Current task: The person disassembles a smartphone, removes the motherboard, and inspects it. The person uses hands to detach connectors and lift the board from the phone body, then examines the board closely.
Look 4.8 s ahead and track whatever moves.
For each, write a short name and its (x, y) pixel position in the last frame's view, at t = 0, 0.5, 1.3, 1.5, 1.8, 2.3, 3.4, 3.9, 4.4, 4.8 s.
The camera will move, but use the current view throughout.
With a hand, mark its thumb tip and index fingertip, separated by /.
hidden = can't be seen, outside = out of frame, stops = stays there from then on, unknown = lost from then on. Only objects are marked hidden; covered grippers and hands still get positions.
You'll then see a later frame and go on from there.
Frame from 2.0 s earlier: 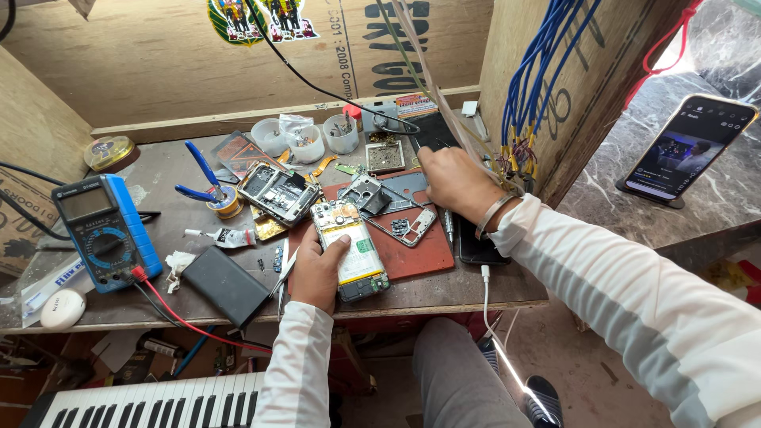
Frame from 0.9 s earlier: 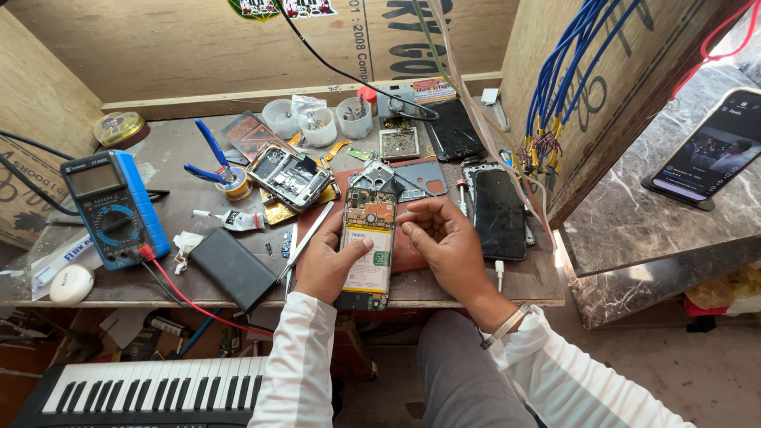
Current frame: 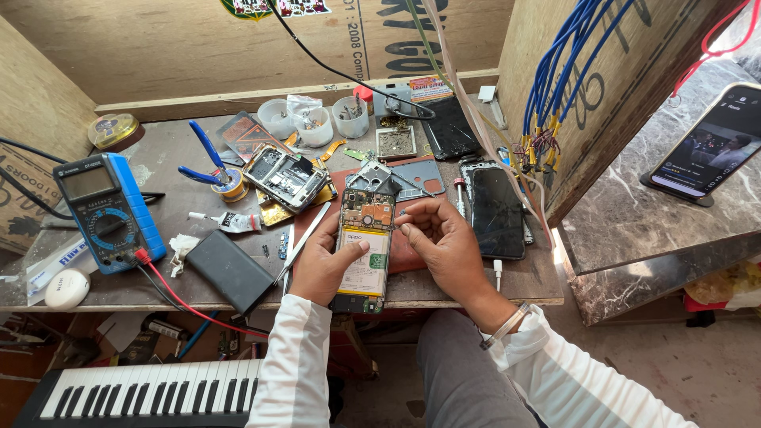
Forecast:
right hand: (404, 225)/(405, 209) (404, 225)/(406, 213) (396, 230)/(400, 221) (396, 229)/(400, 223) (398, 230)/(406, 229) (400, 226)/(407, 223) (397, 230)/(405, 226) (394, 238)/(405, 234) (398, 226)/(407, 222) (396, 230)/(405, 226)

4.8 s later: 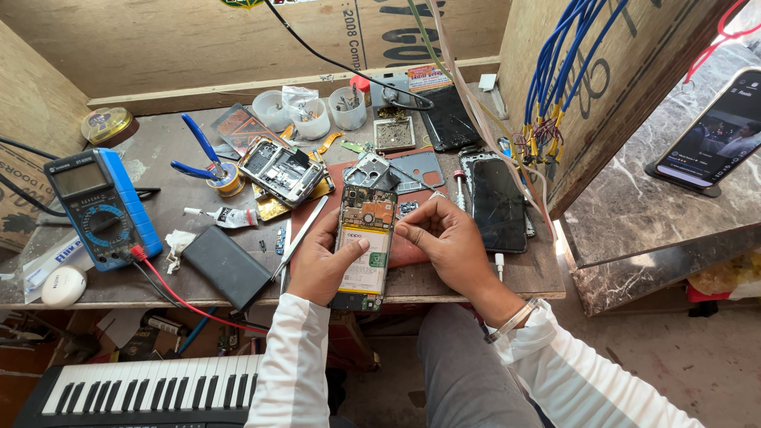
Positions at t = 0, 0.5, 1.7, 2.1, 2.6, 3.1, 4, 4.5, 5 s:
left hand: (371, 237)/(368, 202) (371, 237)/(366, 203) (375, 233)/(370, 197) (376, 234)/(371, 202) (376, 233)/(376, 206) (381, 237)/(381, 207) (383, 241)/(383, 206) (370, 215)/(384, 206) (359, 212)/(380, 213)
right hand: (395, 223)/(404, 220) (395, 227)/(402, 221) (422, 210)/(415, 201) (428, 195)/(416, 198) (400, 237)/(393, 219) (403, 241)/(398, 230) (390, 214)/(394, 203) (360, 214)/(364, 204) (399, 227)/(401, 213)

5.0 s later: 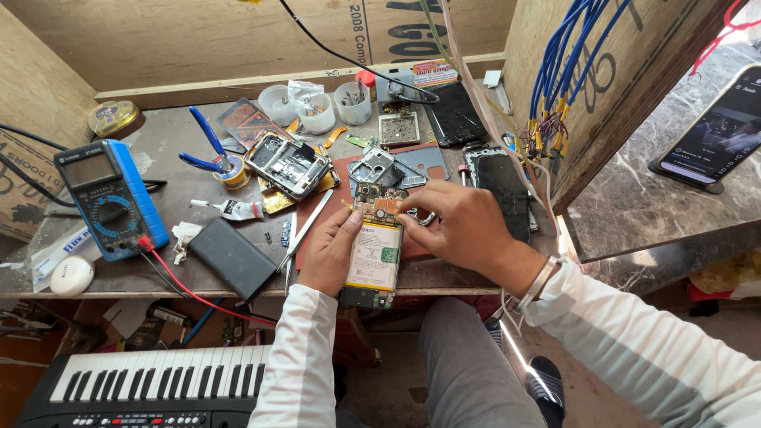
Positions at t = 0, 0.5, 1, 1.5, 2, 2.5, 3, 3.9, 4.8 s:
right hand: (403, 221)/(406, 207) (408, 231)/(406, 219) (403, 237)/(401, 219) (394, 224)/(414, 218) (399, 215)/(402, 204) (369, 217)/(370, 206) (365, 215)/(369, 199) (400, 160)/(401, 151) (391, 214)/(383, 201)

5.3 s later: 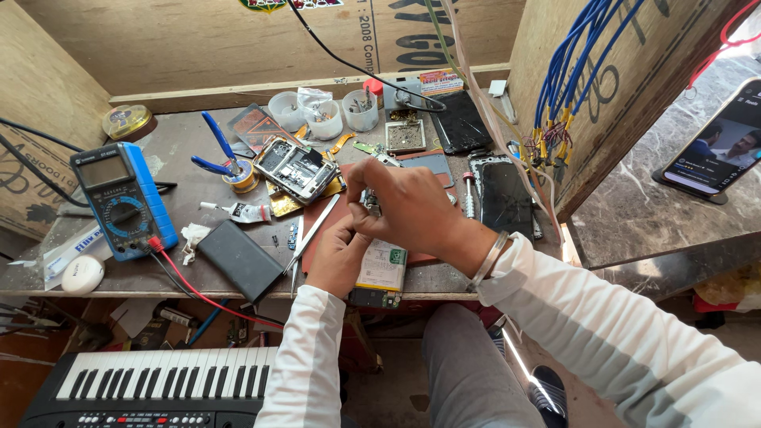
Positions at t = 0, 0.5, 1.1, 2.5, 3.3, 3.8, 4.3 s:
left hand: (381, 213)/(390, 215) (366, 201)/(390, 210) (365, 201)/(388, 212) (378, 205)/(389, 218) (378, 209)/(392, 220) (378, 208)/(392, 219) (378, 217)/(391, 229)
right hand: (354, 206)/(359, 183) (394, 216)/(398, 207) (388, 221)/(392, 213) (403, 223)/(398, 215) (402, 222)/(405, 217) (401, 222)/(405, 218) (418, 208)/(419, 199)

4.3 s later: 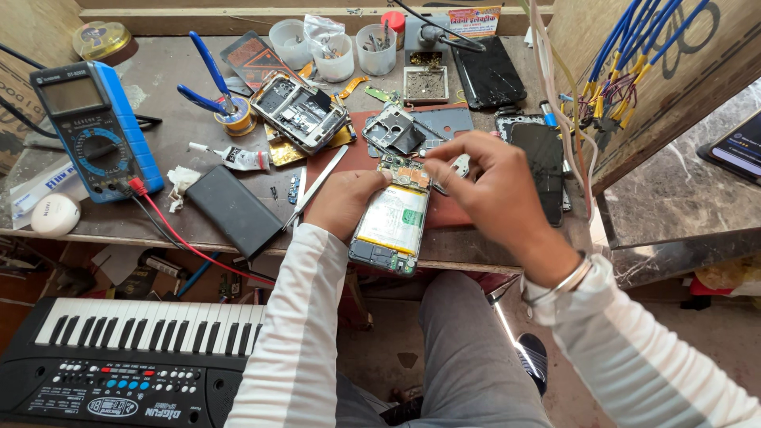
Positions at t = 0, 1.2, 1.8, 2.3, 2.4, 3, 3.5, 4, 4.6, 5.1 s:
right hand: (432, 168)/(434, 158) (422, 197)/(423, 183) (422, 198)/(425, 181) (475, 202)/(453, 195) (473, 201)/(454, 197) (450, 189)/(447, 179) (430, 203)/(423, 186) stops

